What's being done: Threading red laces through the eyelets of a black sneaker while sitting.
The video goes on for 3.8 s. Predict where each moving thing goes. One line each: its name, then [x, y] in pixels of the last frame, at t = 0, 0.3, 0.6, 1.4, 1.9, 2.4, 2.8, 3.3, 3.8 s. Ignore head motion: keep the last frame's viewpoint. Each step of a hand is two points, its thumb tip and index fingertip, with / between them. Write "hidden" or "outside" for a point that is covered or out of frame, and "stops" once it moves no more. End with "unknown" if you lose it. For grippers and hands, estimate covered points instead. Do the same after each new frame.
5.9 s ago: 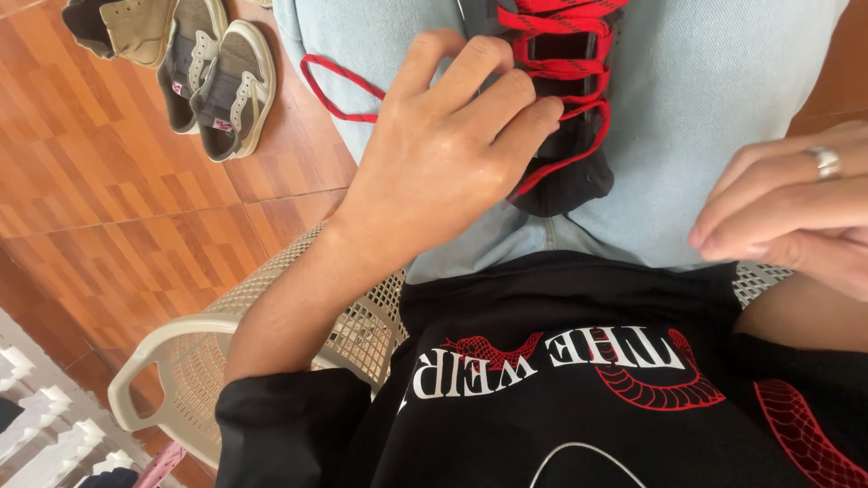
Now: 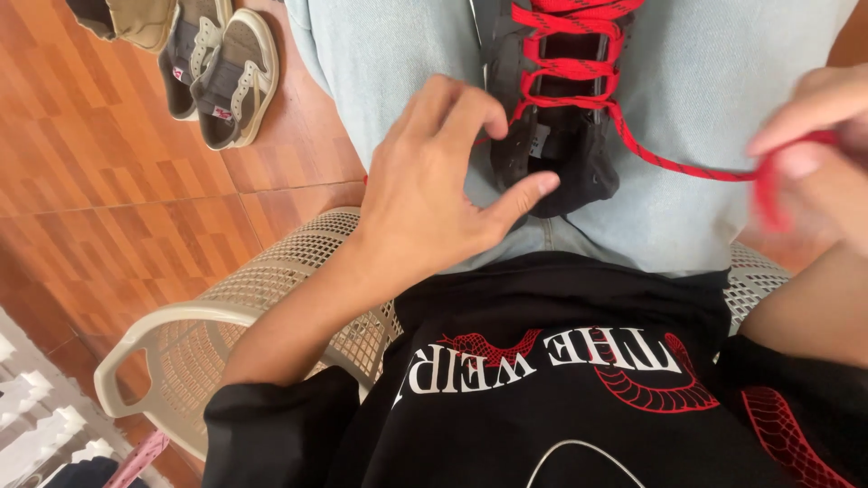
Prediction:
red shoelace: [575, 100] [570, 95] [566, 99] [562, 100] [558, 95] [558, 95] [555, 94] stops
black sneaker: [559, 119] [557, 110] [554, 113] [554, 113] [544, 108] stops
left hand: [550, 176]/[492, 136] [513, 156]/[499, 150] [497, 159]/[500, 145] [506, 173]/[502, 139] [508, 169]/[502, 139] [504, 166]/[502, 139] [505, 166]/[503, 135] [506, 166]/[503, 136] [494, 142]/[505, 126]
right hand: [783, 143]/[750, 148] [613, 160]/[628, 152] [561, 143]/[595, 145] [576, 118]/[561, 125] [551, 113]/[544, 126] [579, 143]/[573, 137] [549, 123]/[563, 153] [541, 125]/[555, 156] [538, 119]/[552, 150]

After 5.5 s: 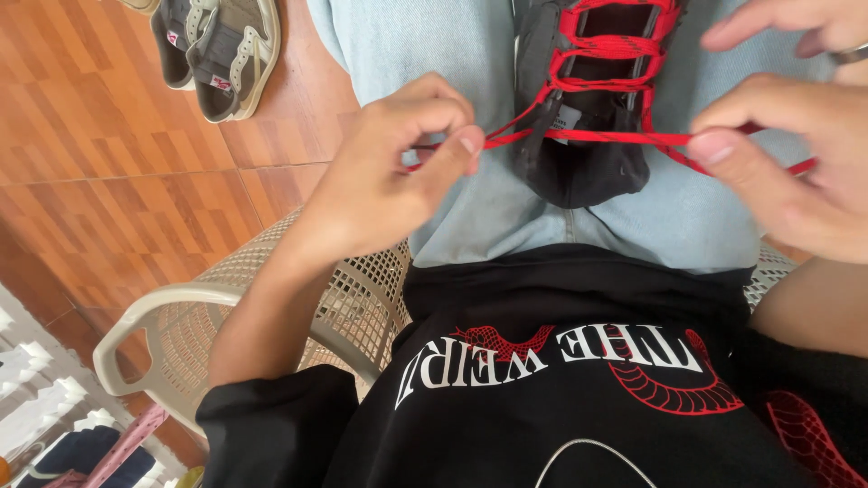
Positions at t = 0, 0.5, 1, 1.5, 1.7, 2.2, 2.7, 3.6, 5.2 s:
red shoelace: [594, 136] [577, 132] [571, 129] [568, 129] [563, 131] [563, 131] [570, 127] [587, 85] hidden
left hand: [473, 135]/[464, 176] [293, 133]/[293, 183] [150, 173]/[155, 213] [107, 187]/[115, 199] [97, 185]/[103, 191] [122, 189]/[148, 191] [174, 193]/[173, 201] [529, 113]/[510, 119] unknown

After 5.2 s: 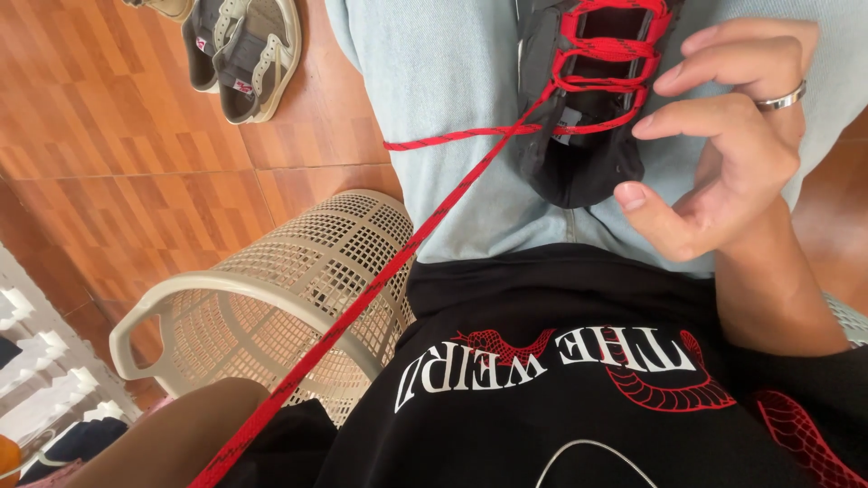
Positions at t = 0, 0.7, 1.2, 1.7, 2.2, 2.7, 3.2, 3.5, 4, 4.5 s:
black sneaker: [586, 106] [587, 104] [589, 103] [587, 101] [608, 89] [603, 98] stops
right hand: [624, 175]/[645, 125] [594, 155]/[639, 144] [616, 151]/[640, 144] [618, 147]/[642, 140] [644, 141]/[656, 126] [651, 144]/[663, 126] [642, 146]/[661, 129] [641, 147]/[660, 131] [639, 151]/[666, 139] [657, 127]/[654, 119]

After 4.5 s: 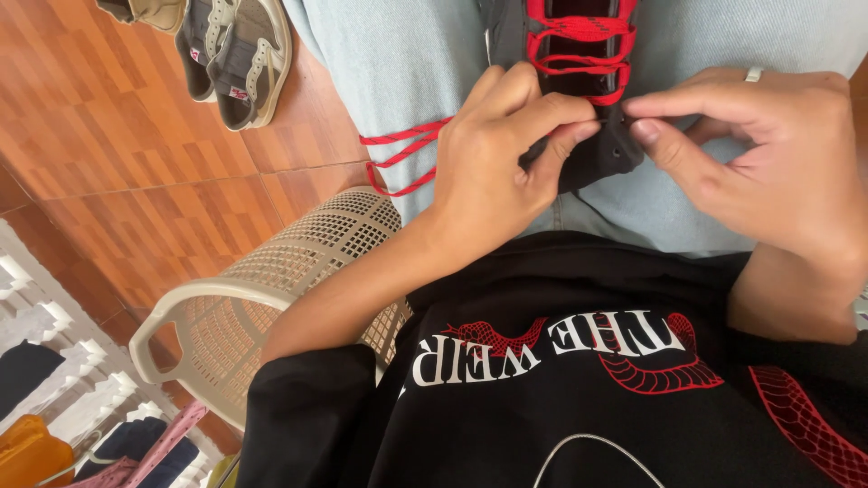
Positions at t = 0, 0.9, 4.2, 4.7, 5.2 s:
red shoelace: [578, 65] [559, 61] [571, 115] [567, 117] [564, 118]
black sneaker: [580, 84] [560, 90] [571, 104] [553, 103] [553, 101]
left hand: [584, 115]/[586, 118] [556, 112]/[565, 116] [558, 136]/[535, 111] [511, 110]/[480, 74] [497, 97]/[476, 60]
right hand: [640, 113]/[636, 105] [595, 101]/[610, 107] unknown

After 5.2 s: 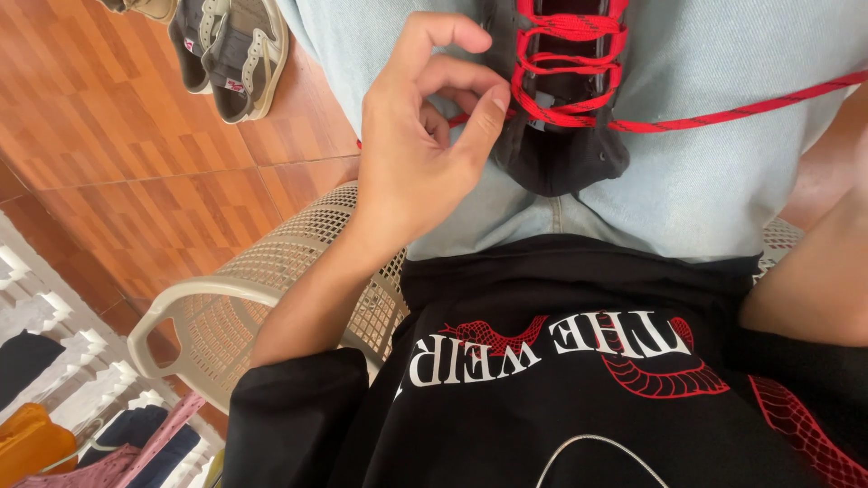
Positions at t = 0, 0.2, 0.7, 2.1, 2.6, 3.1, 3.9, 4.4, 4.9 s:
red shoelace: [570, 111] [571, 108] [571, 102] [579, 95] [574, 101] stops
left hand: [503, 92]/[483, 54] [508, 89]/[484, 51] [526, 82]/[480, 22] [507, 37]/[500, 82] [473, 38]/[509, 78] [511, 98]/[487, 96] [438, 134]/[420, 144] [333, 56]/[339, 60] [462, 154]/[452, 128]
right hand: outside/[814, 33] [750, 84]/[737, 69] [638, 89]/[642, 108] [651, 98]/[650, 107] [665, 104]/[669, 109] [666, 116]/[674, 124] [765, 93]/[771, 101] unknown

